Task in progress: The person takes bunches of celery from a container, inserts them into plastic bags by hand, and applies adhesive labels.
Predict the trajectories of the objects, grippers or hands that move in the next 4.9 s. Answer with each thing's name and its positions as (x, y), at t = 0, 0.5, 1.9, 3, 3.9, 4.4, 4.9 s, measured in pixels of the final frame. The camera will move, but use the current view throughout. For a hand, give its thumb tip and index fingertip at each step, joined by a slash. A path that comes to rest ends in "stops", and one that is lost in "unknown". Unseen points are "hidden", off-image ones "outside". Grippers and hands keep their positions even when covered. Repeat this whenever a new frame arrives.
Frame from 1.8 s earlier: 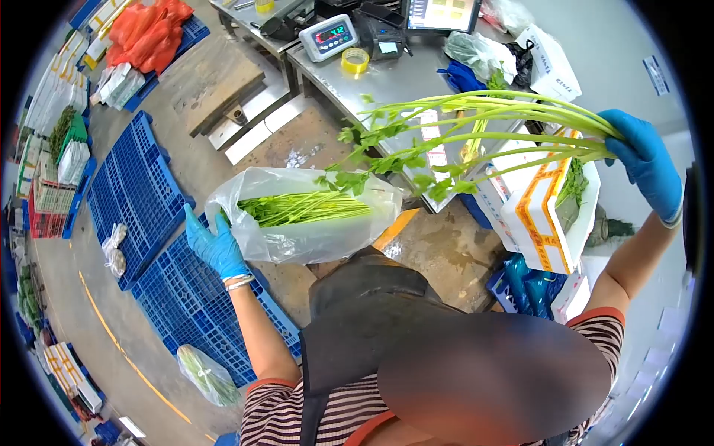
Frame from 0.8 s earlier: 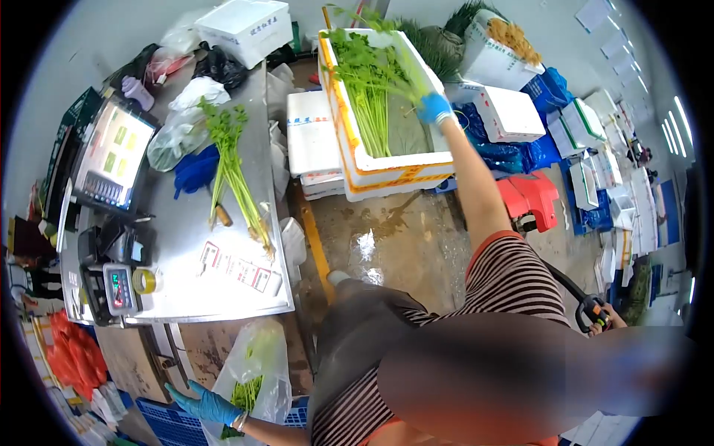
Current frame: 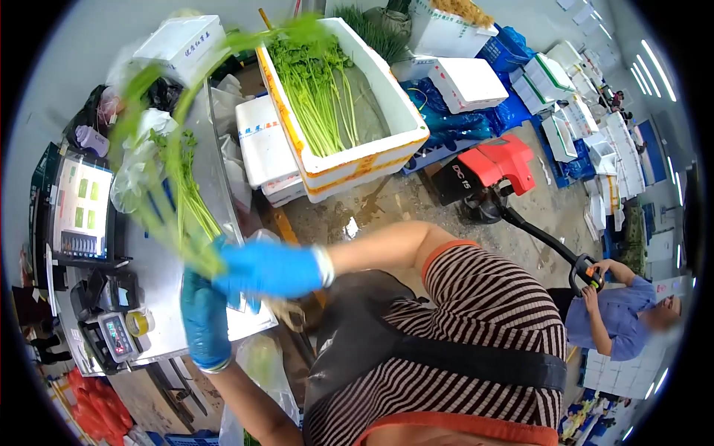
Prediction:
clear plastic bag of celery: (257, 390) (257, 390) (256, 404) (265, 407) (271, 397) (264, 399) (270, 397)
bunch of long leafy celery: (173, 190) outside hidden hidden hidden hidden hidden
left hand: (202, 287)/(197, 246) outside outside (265, 420)/(245, 417) (280, 429)/(282, 425) (263, 414)/(247, 407) (274, 402)/(271, 402)
right hand: (220, 280)/(216, 274) (254, 430)/(244, 433) (234, 365)/(220, 364) (263, 424)/(261, 420) (257, 377)/(257, 374) (255, 404)/(254, 405) (258, 390)/(253, 387)

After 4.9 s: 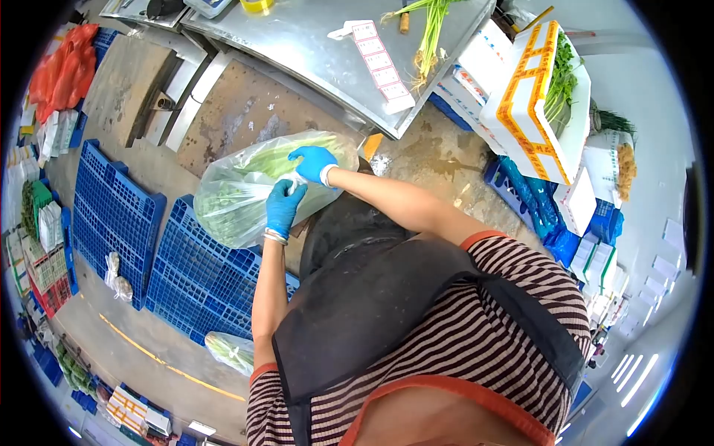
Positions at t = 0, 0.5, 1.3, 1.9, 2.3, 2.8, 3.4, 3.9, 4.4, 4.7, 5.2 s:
clear plastic bag of celery: (271, 186) (281, 176) (280, 164) (280, 164) (273, 176) (265, 203) (280, 223) (334, 304) (331, 298) (311, 346) (285, 356)
strip of red-bordered labels: (378, 65) (378, 65) (385, 93) (392, 66) (375, 74) stops
single adhesive label: hidden hidden (393, 44) (430, 3) (318, 70) (284, 165) (306, 188) hidden hidden hidden hidden
left hand: (304, 189)/(296, 187) (291, 174)/(282, 163) (383, 64)/(380, 60) (389, 47)/(381, 40) (283, 174)/(265, 174) (293, 227)/(284, 224) (304, 233)/(305, 232) (346, 266)/(334, 266) (374, 370)/(366, 377) (412, 364)/(410, 360) (378, 356)/(381, 348)
right hand: (299, 163)/(293, 156) (347, 141)/(332, 113) (412, 61)/(406, 52) (439, 3)/(436, 6) (330, 65)/(321, 59) (301, 172)/(286, 168) (333, 180)/(324, 169) (346, 242)/(329, 244) (315, 274)/(309, 272) (303, 333)/(301, 326) (262, 368)/(262, 362)

